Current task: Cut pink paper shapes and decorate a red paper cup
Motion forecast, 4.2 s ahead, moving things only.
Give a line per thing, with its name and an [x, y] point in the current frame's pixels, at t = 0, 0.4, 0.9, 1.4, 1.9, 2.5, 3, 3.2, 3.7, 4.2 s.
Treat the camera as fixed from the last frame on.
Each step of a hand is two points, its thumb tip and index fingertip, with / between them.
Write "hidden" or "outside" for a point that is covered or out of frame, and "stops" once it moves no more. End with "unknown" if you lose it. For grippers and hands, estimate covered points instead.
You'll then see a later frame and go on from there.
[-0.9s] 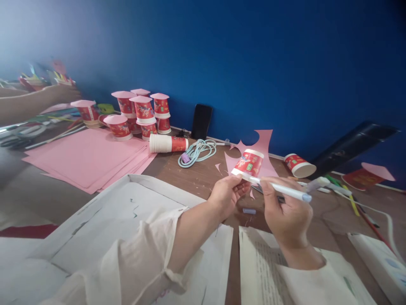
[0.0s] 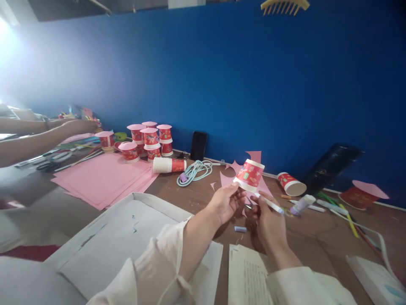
red paper cup: [249, 175] [248, 179] [251, 180] [241, 178] stops
white marker with lavender end: [270, 203] [270, 205] [274, 207] [273, 203] [265, 204] [264, 202] [261, 203] [261, 202] [261, 202] [268, 203]
left hand: [235, 184]/[240, 186] [235, 187]/[239, 189] [244, 193]/[247, 195] [238, 188]/[239, 190] stops
right hand: [258, 194]/[259, 191] [255, 194]/[257, 193] [256, 194]/[259, 193] [263, 197]/[264, 186] [253, 198]/[252, 191] [251, 197]/[249, 192] [250, 198]/[247, 192] [249, 197]/[247, 193] [249, 197]/[247, 192] [253, 197]/[251, 192]

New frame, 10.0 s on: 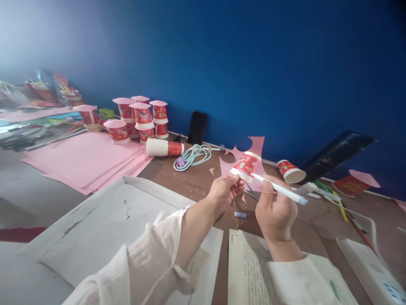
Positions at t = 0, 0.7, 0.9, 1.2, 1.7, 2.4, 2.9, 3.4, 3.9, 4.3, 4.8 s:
white marker with lavender end: [280, 189] [271, 186] [270, 185] [273, 186] [286, 188] [274, 186] [275, 187] [282, 189] [270, 186] [268, 185] [267, 184]
right hand: [265, 183]/[263, 175] [258, 182]/[256, 177] [257, 182]/[255, 177] [258, 182]/[257, 176] [268, 183]/[266, 176] [260, 183]/[257, 178] [261, 183]/[258, 179] [266, 183]/[263, 176] [258, 183]/[255, 177] stops

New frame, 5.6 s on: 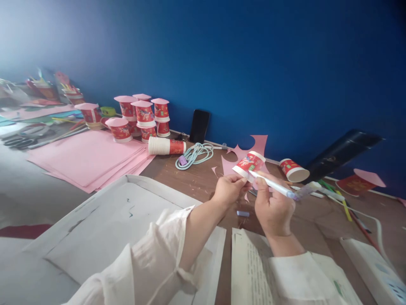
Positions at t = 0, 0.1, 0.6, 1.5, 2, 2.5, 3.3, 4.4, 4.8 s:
right hand: [259, 180]/[255, 173] [259, 180]/[255, 173] [258, 181]/[255, 176] [260, 179]/[258, 173] [258, 181]/[256, 176] [267, 182]/[264, 175] [258, 179]/[256, 175] stops

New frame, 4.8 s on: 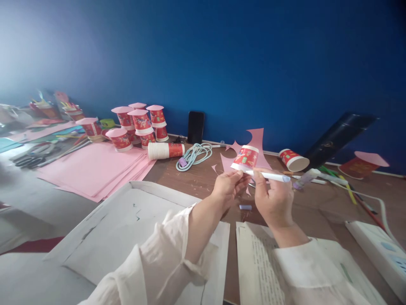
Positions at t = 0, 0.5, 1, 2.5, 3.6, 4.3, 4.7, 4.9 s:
white marker with lavender end: [268, 175] [265, 174] [283, 178] [273, 178] [279, 179] [273, 177] stops
right hand: [257, 173]/[254, 170] [251, 173]/[249, 169] [269, 174]/[267, 163] [260, 175]/[257, 169] [265, 174]/[261, 169] [259, 174]/[256, 171] stops

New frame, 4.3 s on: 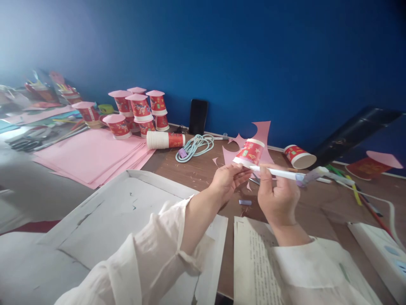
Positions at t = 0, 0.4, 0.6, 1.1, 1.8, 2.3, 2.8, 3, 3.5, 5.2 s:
red paper cup: [249, 153] [249, 154] [250, 154] [247, 149] [258, 153] [249, 152] [249, 153] [250, 153] [250, 153] [255, 157]
white marker with lavender end: [278, 173] [278, 171] [276, 171] [287, 179] [288, 182] [280, 178] [279, 180] [275, 180] [273, 180] [284, 182]
right hand: [264, 169]/[259, 165] [264, 169]/[260, 165] [262, 169]/[258, 166] [270, 168]/[271, 164] [262, 169]/[265, 167] [264, 169]/[266, 165] [264, 173]/[261, 163] [261, 173]/[257, 164] [259, 172]/[256, 164] [258, 171]/[261, 172]

